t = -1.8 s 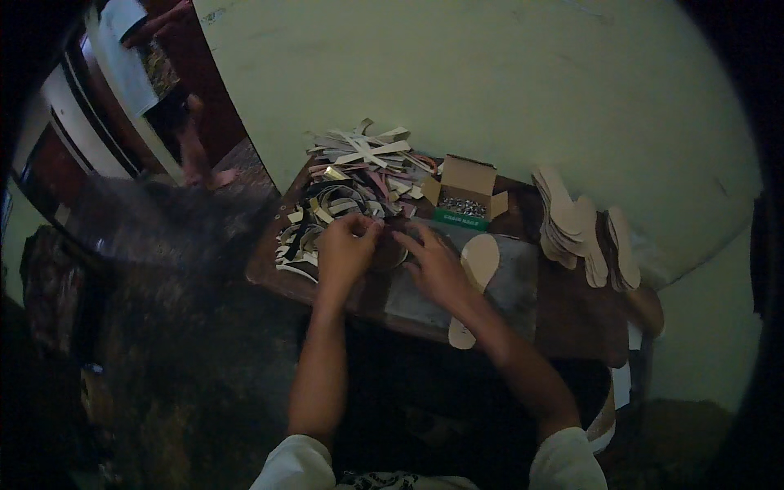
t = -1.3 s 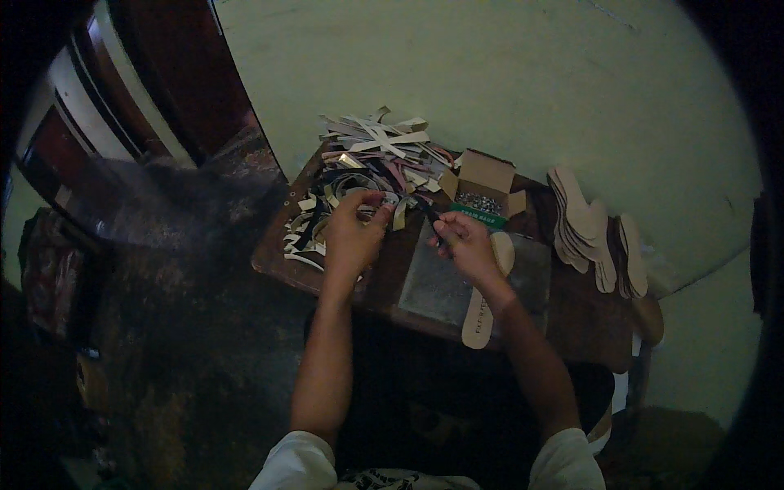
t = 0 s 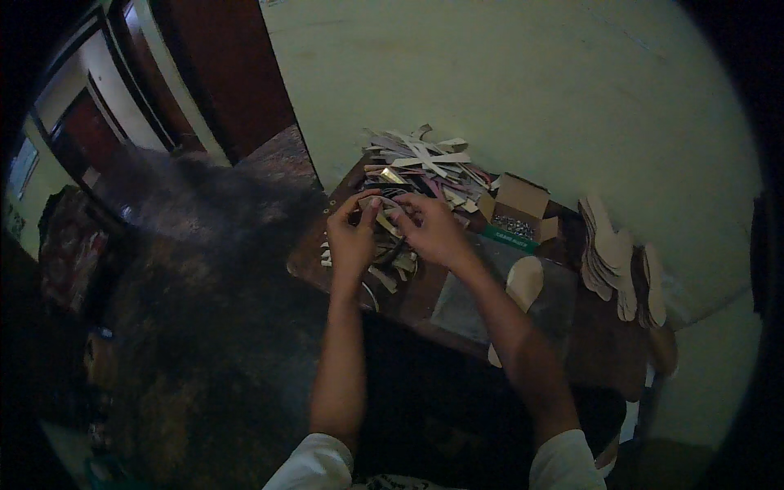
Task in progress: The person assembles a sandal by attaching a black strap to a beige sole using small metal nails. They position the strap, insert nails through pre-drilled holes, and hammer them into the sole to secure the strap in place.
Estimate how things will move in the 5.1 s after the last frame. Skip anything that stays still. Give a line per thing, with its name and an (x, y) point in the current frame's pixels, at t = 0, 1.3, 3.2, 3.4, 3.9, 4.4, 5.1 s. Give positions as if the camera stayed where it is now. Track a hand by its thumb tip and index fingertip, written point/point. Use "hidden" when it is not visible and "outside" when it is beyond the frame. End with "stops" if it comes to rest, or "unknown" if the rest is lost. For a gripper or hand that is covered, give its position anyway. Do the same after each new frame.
black sandal strap: (382, 205) (346, 207) (534, 279) (532, 279) (533, 281) (535, 275) (537, 300)
curved black and cream strap: hidden hidden (578, 302) (580, 301) (596, 302) (596, 301) (605, 309)
left hand: (376, 203)/(374, 194) (351, 216)/(344, 210) (536, 292)/(533, 278) (534, 292)/(529, 277) (536, 290)/(531, 274) (531, 285)/(528, 269) (534, 306)/(532, 281)
right hand: (395, 213)/(396, 200) (405, 227)/(405, 216) (563, 298)/(573, 280) (569, 298)/(575, 280) (586, 287)/(584, 276) (587, 294)/(592, 285) (552, 314)/(556, 306)

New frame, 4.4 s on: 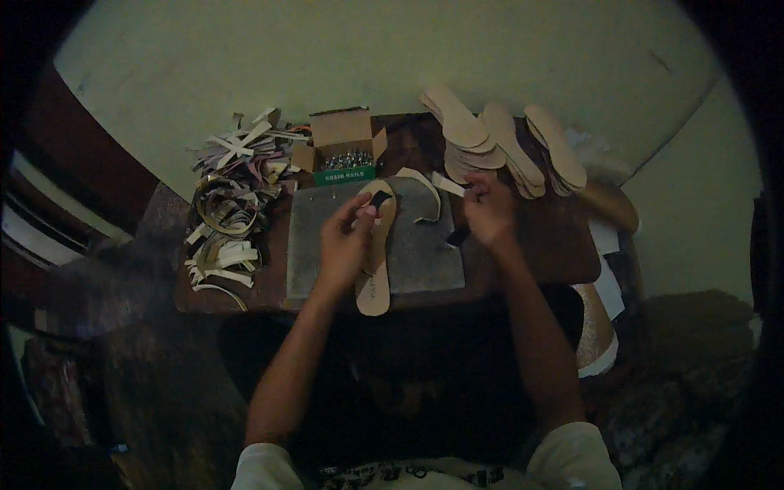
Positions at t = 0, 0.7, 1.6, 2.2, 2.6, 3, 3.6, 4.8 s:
beige sandal sole with printed text: (375, 249) (375, 249) (375, 249) (375, 249) (375, 249) (371, 245) (394, 207) (357, 191)
black sandal strap: (379, 201) (403, 224) (384, 224) (391, 222) (380, 243) (378, 245) (401, 217) (392, 221)
left hand: (375, 214)/(371, 198) (397, 232)/(387, 207) (385, 231)/(367, 197) (361, 238)/(359, 221) (359, 259)/(355, 248) (359, 259)/(357, 248) (367, 237)/(359, 233) (376, 239)/(361, 227)
right hand: (465, 192)/(469, 179) (430, 231)/(429, 221) (401, 246)/(400, 225) (406, 237)/(401, 220) (387, 260)/(392, 247) (383, 267)/(390, 250) (404, 227)/(414, 206) (415, 211)/(406, 224)

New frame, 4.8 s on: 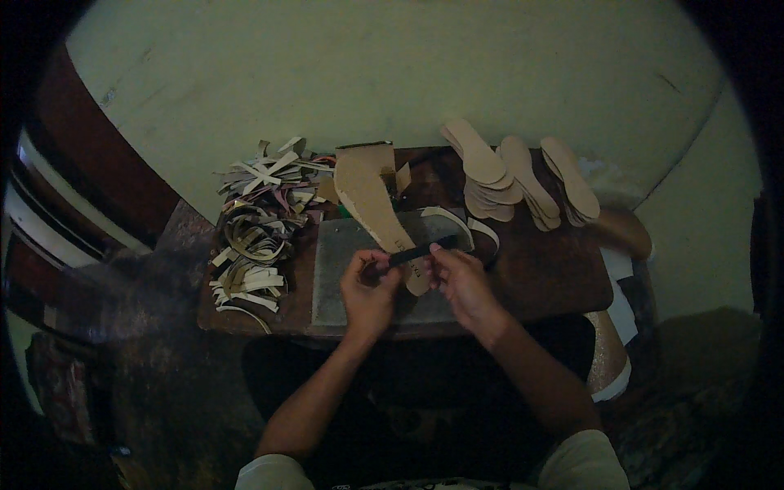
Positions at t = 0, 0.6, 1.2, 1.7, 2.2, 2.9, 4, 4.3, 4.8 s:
beige sandal sole with printed text: (382, 225) (382, 227) (391, 230) (384, 281) (387, 292) (390, 298) (409, 294) (412, 295) (416, 300)
black sandal strap: (414, 254) (409, 260) (428, 255) (414, 276) (395, 260) (392, 259) (412, 240) stops
left hand: (398, 271)/(385, 259) (404, 278)/(390, 271) (410, 278)/(397, 259) (403, 296)/(406, 260) (388, 271)/(382, 252) (394, 275)/(384, 257) (406, 273)/(399, 252) (408, 273)/(404, 258) (410, 275)/(412, 263)
right hand: (436, 245)/(427, 257) (418, 255)/(420, 243) (429, 256)/(432, 235) (421, 288)/(417, 263) (419, 279)/(424, 239) (415, 284)/(409, 256) (434, 246)/(432, 238) stops

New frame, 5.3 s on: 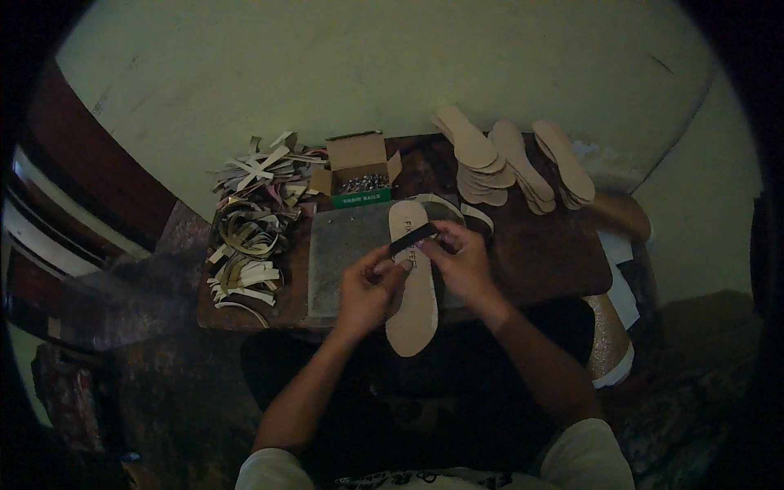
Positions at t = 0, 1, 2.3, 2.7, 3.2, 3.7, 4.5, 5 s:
beige sandal sole with printed text: (413, 282) (419, 298) (411, 294) (406, 295) (400, 288) (397, 293) (399, 312) (393, 294)
black sandal strap: (412, 236) (406, 229) (406, 226) (403, 227) (399, 232) (414, 245) (425, 243) (395, 228)
left hand: (406, 265)/(405, 253) (382, 247)/(394, 250) (397, 258)/(399, 252) (392, 255)/(396, 252) (390, 255)/(390, 257) (406, 264)/(396, 261) (415, 277)/(411, 273) (392, 255)/(388, 258)
right hand: (423, 240)/(420, 231) (414, 253)/(413, 248) (419, 243)/(425, 232) (422, 240)/(424, 234) (419, 247)/(422, 251) (415, 254)/(421, 226) (419, 253)/(421, 236) (412, 257)/(411, 257)

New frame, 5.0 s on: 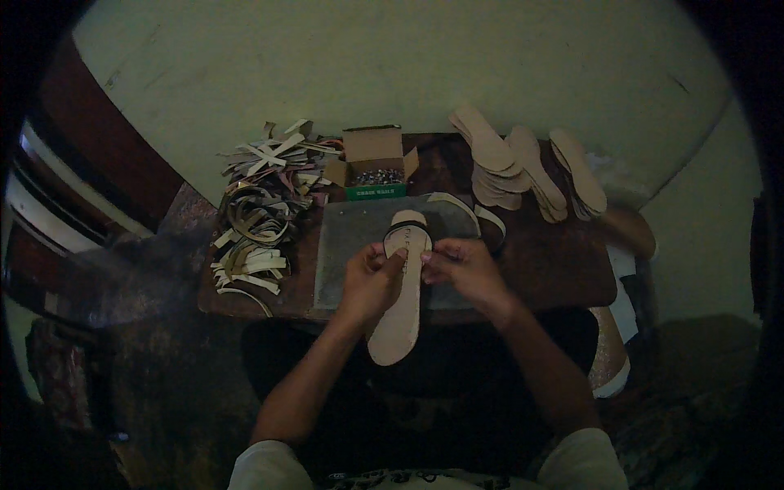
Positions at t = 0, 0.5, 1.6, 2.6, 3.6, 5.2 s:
beige sandal sole with printed text: (403, 290) (411, 286) (413, 288) (410, 292) (406, 293) (391, 311)
black sandal strap: (409, 224) (412, 222) (409, 223) (418, 228) (421, 232) (439, 266)
left hand: (405, 251)/(400, 254) (407, 250)/(407, 252) (400, 246)/(404, 252) (413, 260)/(413, 261) (416, 261)/(413, 258) (411, 287)/(411, 283)
right hand: (425, 255)/(423, 254) (432, 246)/(426, 247) (428, 249)/(428, 251) (432, 252)/(430, 245) (433, 259)/(433, 265) (436, 301)/(416, 255)

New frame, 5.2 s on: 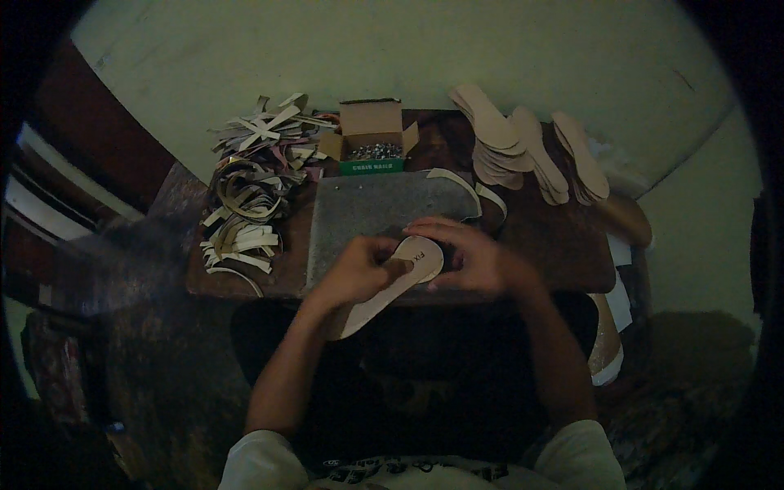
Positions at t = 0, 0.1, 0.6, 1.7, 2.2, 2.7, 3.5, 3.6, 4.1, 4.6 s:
beige sandal sole with printed text: (387, 290) (382, 288) (381, 277) (348, 237) (349, 236) (347, 235) (367, 250) (360, 247) (387, 260) (402, 263)
black sandal strap: (437, 244) (437, 245) (426, 217) (330, 161) (330, 158) (328, 157) (365, 173) (355, 172) (394, 184) (411, 200)
small metal nail: hidden hidden hidden hidden hidden (382, 152) (418, 226) (414, 225) (405, 222) (399, 234)
left hand: (408, 265)/(407, 261) (406, 265)/(405, 262) (399, 248)/(397, 246) (334, 193)/(337, 191) (335, 193)/(339, 191) (333, 191)/(338, 189) (363, 208)/(361, 210) (354, 205)/(353, 208) (393, 219)/(390, 220) (412, 233)/(399, 217)
right hand: (434, 281)/(415, 232) (434, 284)/(410, 234) (433, 273)/(421, 205) (394, 149)/(388, 144) (392, 153)/(387, 147) (391, 149)/(387, 146) (422, 229)/(418, 221) (422, 229)/(416, 221) (414, 228)/(410, 220) (416, 235)/(409, 227)

